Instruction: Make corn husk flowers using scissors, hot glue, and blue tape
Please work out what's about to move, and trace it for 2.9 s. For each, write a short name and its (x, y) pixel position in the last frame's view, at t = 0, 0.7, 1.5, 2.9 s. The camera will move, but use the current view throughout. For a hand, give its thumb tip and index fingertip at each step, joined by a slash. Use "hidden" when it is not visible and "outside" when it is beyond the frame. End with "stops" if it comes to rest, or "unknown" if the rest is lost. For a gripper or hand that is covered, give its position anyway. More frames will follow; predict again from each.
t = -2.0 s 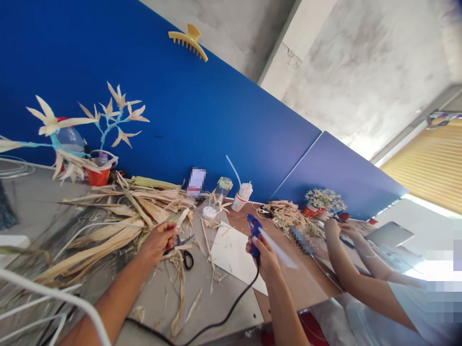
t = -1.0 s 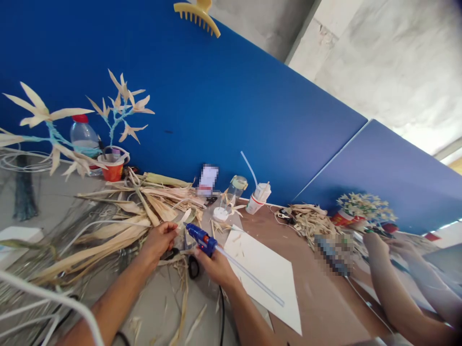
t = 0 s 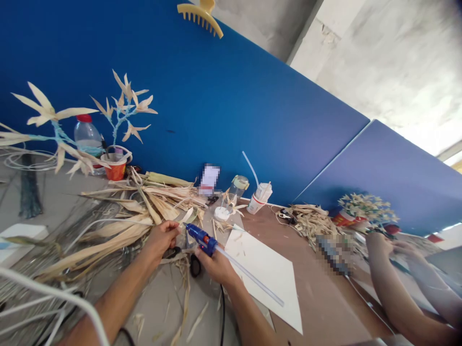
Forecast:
right hand: (197, 249)/(199, 253) (196, 251)/(198, 255) (196, 250)/(198, 256) (201, 249)/(202, 243)

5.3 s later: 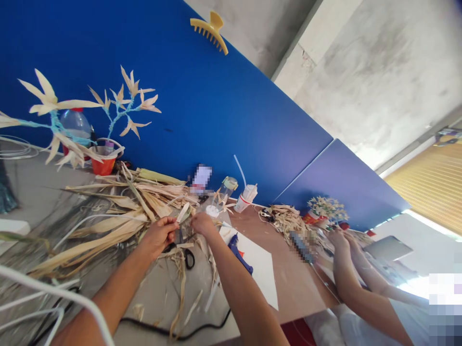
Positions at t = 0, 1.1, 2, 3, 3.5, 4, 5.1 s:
left hand: (181, 225)/(177, 222) (182, 226)/(177, 223) (182, 226)/(177, 222) (180, 225)/(177, 222) (182, 226)/(178, 222) (182, 226)/(179, 224) (186, 228)/(187, 228)
right hand: (195, 223)/(191, 224) (195, 225)/(194, 228) (206, 239)/(202, 238) (204, 222)/(200, 222) (202, 226)/(196, 220) (194, 228)/(190, 227) (202, 225)/(198, 227)

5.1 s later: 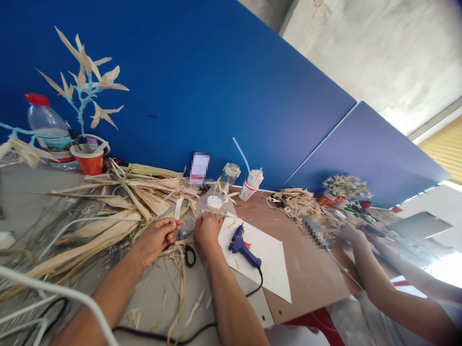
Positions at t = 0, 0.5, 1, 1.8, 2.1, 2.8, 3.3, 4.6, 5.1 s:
small pale corn husk petal: (178, 209) (179, 206) (189, 211) (187, 211) (184, 210) (180, 208) (180, 208) (172, 214) (179, 216)
right hand: (202, 218)/(199, 220) (199, 211)/(195, 216) (192, 214)/(190, 220) (200, 210)/(195, 212) (207, 210)/(203, 210) (205, 215)/(200, 214) (198, 220)/(197, 221) (198, 215)/(198, 207) (187, 220)/(185, 224)

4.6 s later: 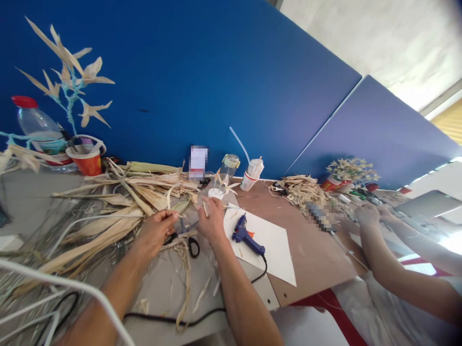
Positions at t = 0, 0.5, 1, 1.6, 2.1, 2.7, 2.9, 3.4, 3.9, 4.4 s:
small pale corn husk petal: (172, 209) (179, 210) (188, 205) (190, 206) (191, 206) (190, 210) (190, 212) (193, 211) (193, 211) (187, 207)
left hand: (182, 215)/(178, 216) (182, 213)/(183, 213) (189, 223)/(190, 220) (192, 228)/(192, 223) (190, 223)/(187, 218) (187, 222)/(185, 219) (188, 222)/(186, 220) (188, 221)/(187, 220) (186, 220)/(185, 223) (185, 217)/(181, 220)
right hand: (198, 208)/(199, 201) (187, 214)/(186, 218) (189, 210)/(190, 213) (191, 210)/(191, 212) (192, 209)/(190, 211) (194, 219)/(191, 221) (194, 220)/(191, 223) (194, 219)/(192, 225) (192, 215)/(193, 223) (195, 213)/(193, 208)

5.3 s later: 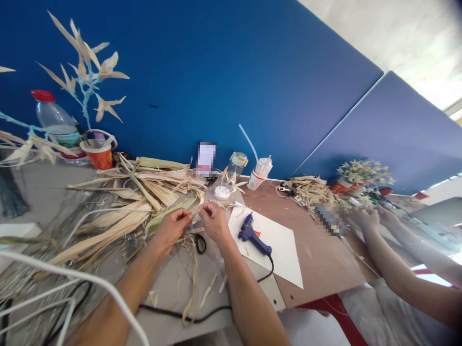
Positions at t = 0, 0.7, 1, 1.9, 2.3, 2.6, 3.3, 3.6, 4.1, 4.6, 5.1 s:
small pale corn husk petal: (197, 205) (198, 206) (195, 203) (198, 204) (197, 203) (192, 202) (196, 203) (198, 204) (201, 203) (193, 195) (187, 192)
left hand: (197, 214)/(193, 218) (198, 215)/(195, 218) (195, 212)/(191, 216) (198, 216)/(194, 219) (195, 213)/(191, 216) (192, 212)/(187, 210) (193, 214)/(189, 210) (194, 214)/(192, 213) (194, 218)/(195, 213) (184, 206)/(187, 205) (186, 209)/(183, 207)
right hand: (200, 210)/(197, 213) (201, 212)/(199, 214) (202, 206)/(202, 204) (196, 212)/(196, 217) (192, 211)/(192, 213) (194, 210)/(194, 209) (191, 213)/(193, 214) (191, 214)/(193, 214) (193, 212)/(195, 212) (206, 205)/(208, 202) (217, 199)/(217, 200)

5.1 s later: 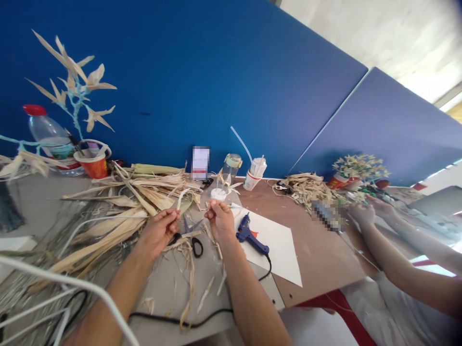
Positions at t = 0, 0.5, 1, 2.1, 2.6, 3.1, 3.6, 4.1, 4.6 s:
small pale corn husk petal: (181, 197) (173, 193) (167, 190) (152, 192) (144, 189) (139, 189) (147, 191) (151, 192) (152, 194)
wide pale green corn husk: (173, 210) (173, 210) (173, 210) (198, 197) (179, 190) (141, 185) stops
left hand: (180, 214)/(178, 212) (172, 212)/(174, 207) (164, 210)/(166, 205) (158, 207)/(157, 202) (155, 205)/(153, 202) (151, 203)/(146, 200) (159, 205)/(155, 202) (159, 206)/(157, 203) (161, 206)/(158, 204)
right hand: (211, 202)/(211, 203) (220, 198)/(219, 209) (208, 204)/(205, 205) (212, 198)/(209, 197) (200, 193)/(201, 189) unknown

